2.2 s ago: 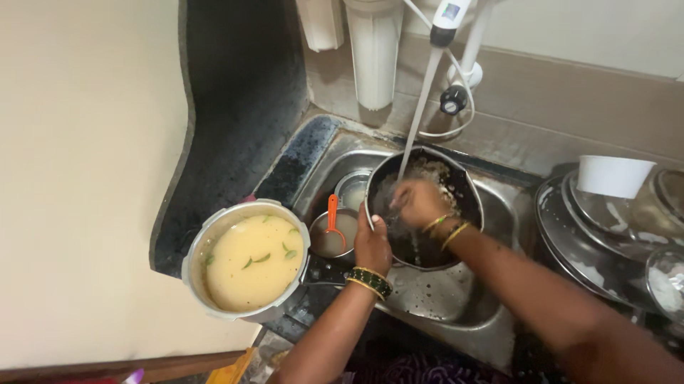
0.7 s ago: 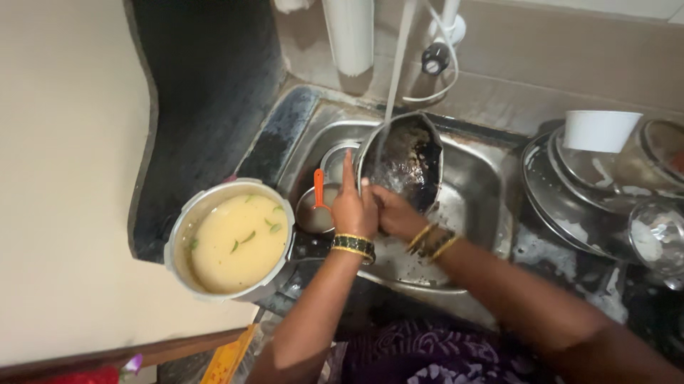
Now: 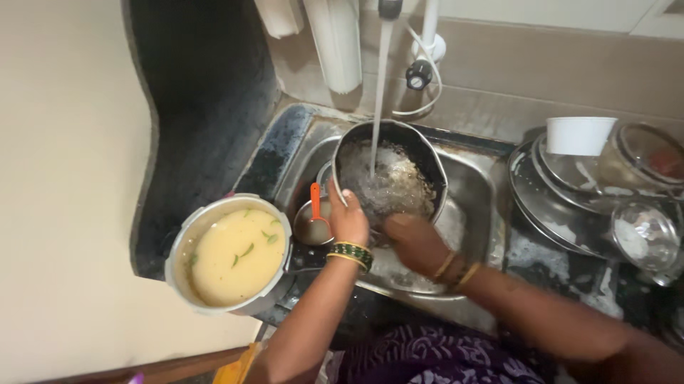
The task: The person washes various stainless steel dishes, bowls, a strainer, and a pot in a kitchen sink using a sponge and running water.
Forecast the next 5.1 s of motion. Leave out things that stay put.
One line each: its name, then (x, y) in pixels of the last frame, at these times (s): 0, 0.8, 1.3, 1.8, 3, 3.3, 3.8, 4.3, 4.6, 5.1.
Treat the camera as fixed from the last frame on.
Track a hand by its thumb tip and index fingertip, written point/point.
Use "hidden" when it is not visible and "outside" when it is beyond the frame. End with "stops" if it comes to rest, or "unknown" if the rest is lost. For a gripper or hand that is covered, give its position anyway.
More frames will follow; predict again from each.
black metal wok (kadai): (390, 176) (416, 195) (408, 189) (407, 194) (391, 179) (382, 177) (387, 183) (398, 183) (411, 200) (410, 196)
left hand: (349, 191)/(331, 175) (366, 203)/(361, 188) (360, 203)/(356, 188) (361, 203)/(351, 184) (354, 193)/(338, 173) (346, 185)/(329, 169) (349, 186)/(332, 172) (352, 188)/(346, 175) (366, 197)/(361, 185) (367, 201)/(363, 189)
right hand: (392, 235)/(392, 232) (404, 224)/(402, 219) (377, 217)/(373, 210) (396, 198)/(391, 194) (369, 234)/(360, 218) (414, 221)/(408, 214) (413, 239)/(406, 227) (415, 209)/(403, 207) (381, 208)/(377, 198) (381, 181)/(384, 173)

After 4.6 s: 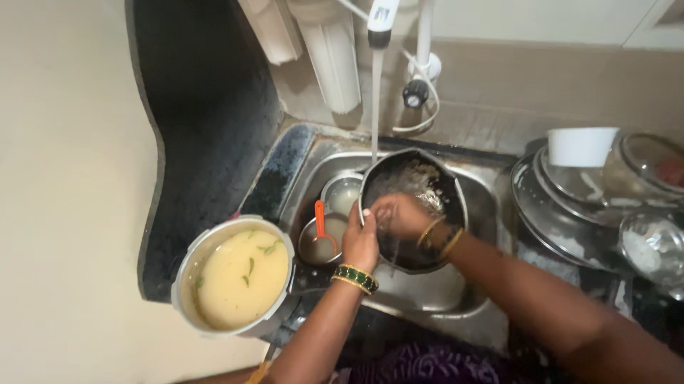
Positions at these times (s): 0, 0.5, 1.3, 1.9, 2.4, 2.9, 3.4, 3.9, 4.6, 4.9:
black metal wok (kadai): (414, 210) (412, 207) (401, 198) (398, 183) (409, 180) (399, 183) (396, 173) (412, 192) (425, 199) (408, 194)
left hand: (368, 208)/(363, 196) (369, 213)/(365, 200) (367, 208)/(354, 198) (451, 216)/(450, 173) (374, 156)/(369, 143) (378, 137)/(372, 126) (357, 173)/(355, 178) (361, 196)/(356, 182) (375, 209)/(370, 195) (365, 205)/(353, 189)
right hand: (384, 219)/(380, 209) (383, 192)/(386, 184) (376, 244)/(370, 237) (460, 154)/(448, 159) (455, 144)/(439, 148) (436, 143)/(422, 150) (377, 213)/(384, 208) (397, 211)/(392, 204) (372, 176)/(379, 172) (418, 176)/(414, 171)

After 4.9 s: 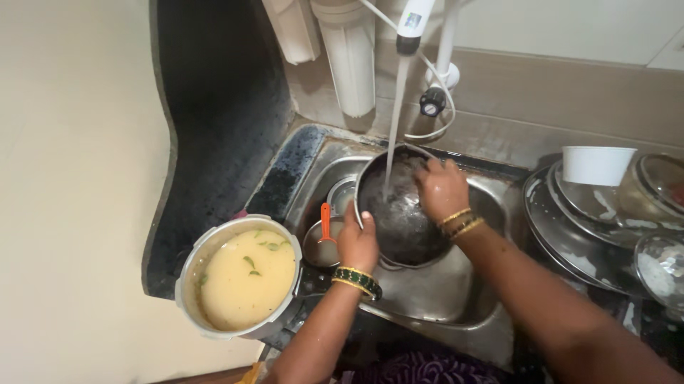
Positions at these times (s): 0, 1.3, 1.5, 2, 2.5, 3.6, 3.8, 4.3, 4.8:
black metal wok (kadai): (410, 205) (411, 205) (403, 195) (399, 191) (406, 186) (428, 217) (429, 215) (422, 210) (433, 232)
left hand: (368, 214)/(356, 197) (371, 208)/(358, 181) (366, 204)/(351, 178) (373, 209)/(348, 188) (378, 198)/(347, 181) (379, 216)/(366, 197) (385, 216)/(369, 199) (384, 210)/(368, 190) (429, 240)/(411, 219)
right hand: (421, 186)/(417, 181) (407, 196)/(401, 188) (381, 231)/(375, 226) (396, 254)/(393, 247) (400, 241)/(401, 237) (398, 226)/(396, 217) (401, 196)/(405, 188) (413, 234)/(418, 225) (443, 224)/(439, 217)

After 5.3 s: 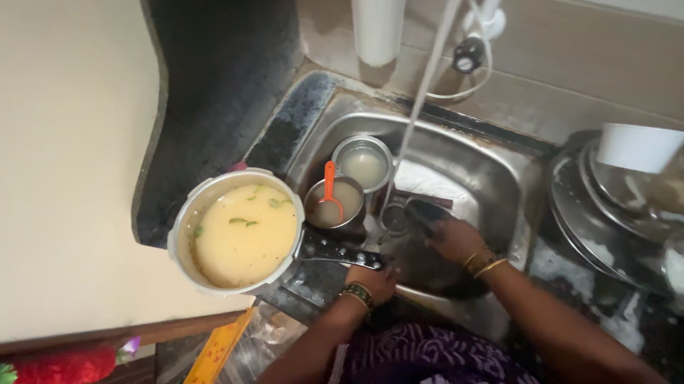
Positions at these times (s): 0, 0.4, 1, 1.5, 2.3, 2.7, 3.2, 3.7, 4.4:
rimmed stainless steel bowl: (361, 164) (361, 164) (372, 153) (419, 175) (412, 153) (388, 139) (410, 154) (399, 154) (401, 163)
small steel saucepan: (335, 205) (335, 205) (335, 205) (353, 175) hidden hidden hidden hidden hidden
left hand: (398, 273)/(389, 266) (400, 260)/(388, 257) (403, 260)/(388, 260) (404, 263)/(388, 261) (374, 178)/(409, 166) (352, 161)/(371, 152) (350, 155)/(373, 147) (350, 160)/(379, 155) (349, 164)/(377, 161)
right hand: (432, 243)/(435, 234) (408, 230)/(407, 223) (375, 180)/(375, 177) (457, 155)/(456, 170) (401, 180)/(401, 168) (382, 180)/(373, 171) (381, 198)/(370, 179) (399, 199)/(397, 188) (400, 205)/(395, 190)

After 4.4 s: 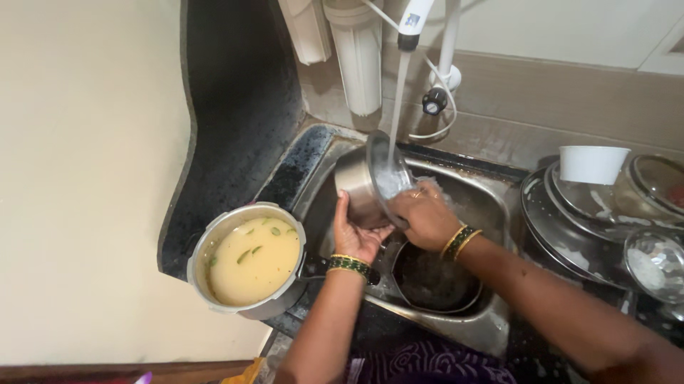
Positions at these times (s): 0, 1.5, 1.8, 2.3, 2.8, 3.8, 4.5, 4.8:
rimmed stainless steel bowl: (374, 181) (374, 187) (377, 184) (379, 183) (400, 186) (398, 185) (393, 178) (387, 181)
left hand: (342, 193)/(366, 191) (343, 201)/(368, 200) (341, 200)/(369, 199) (348, 195)/(378, 193) (341, 191)/(371, 189) (357, 195)/(395, 187) (363, 199)/(386, 193) (360, 202)/(384, 200)
right hand: (387, 225)/(382, 213) (396, 226)/(388, 218) (385, 226)/(380, 216) (394, 221)/(397, 216) (399, 226)/(388, 219) (388, 162)/(384, 150) (383, 216)/(376, 205) (397, 220)/(386, 208)

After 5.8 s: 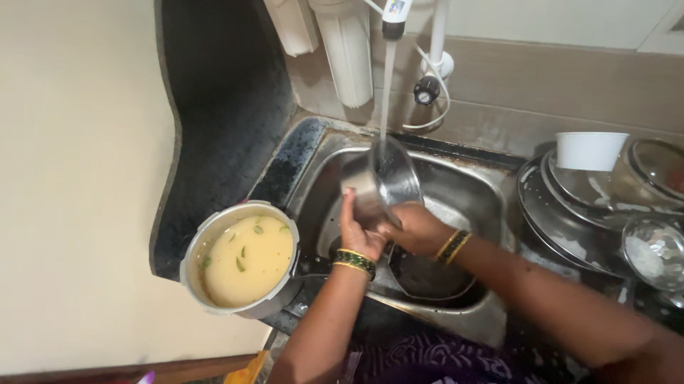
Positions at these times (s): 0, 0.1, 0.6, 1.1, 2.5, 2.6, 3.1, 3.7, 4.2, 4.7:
rimmed stainless steel bowl: (382, 182) (375, 183) (376, 174) (387, 187) (369, 155) (357, 153) (360, 164) (369, 159) (386, 179) (377, 177)
left hand: (346, 194)/(368, 191) (344, 197)/(370, 195) (350, 197)/(374, 189) (349, 193)/(382, 180) (354, 162)/(342, 150) (334, 155)/(345, 151) (324, 176)/(348, 171) (328, 183)/(356, 175) (329, 182)/(366, 179) (333, 188)/(365, 183)
right hand: (385, 227)/(379, 214) (395, 225)/(391, 215) (385, 210)/(375, 200) (405, 173)/(401, 180) (382, 140)/(369, 143) (362, 183)/(355, 176) (386, 202)/(369, 188) (377, 216)/(367, 194) (370, 216)/(355, 210) (370, 190)/(359, 181)

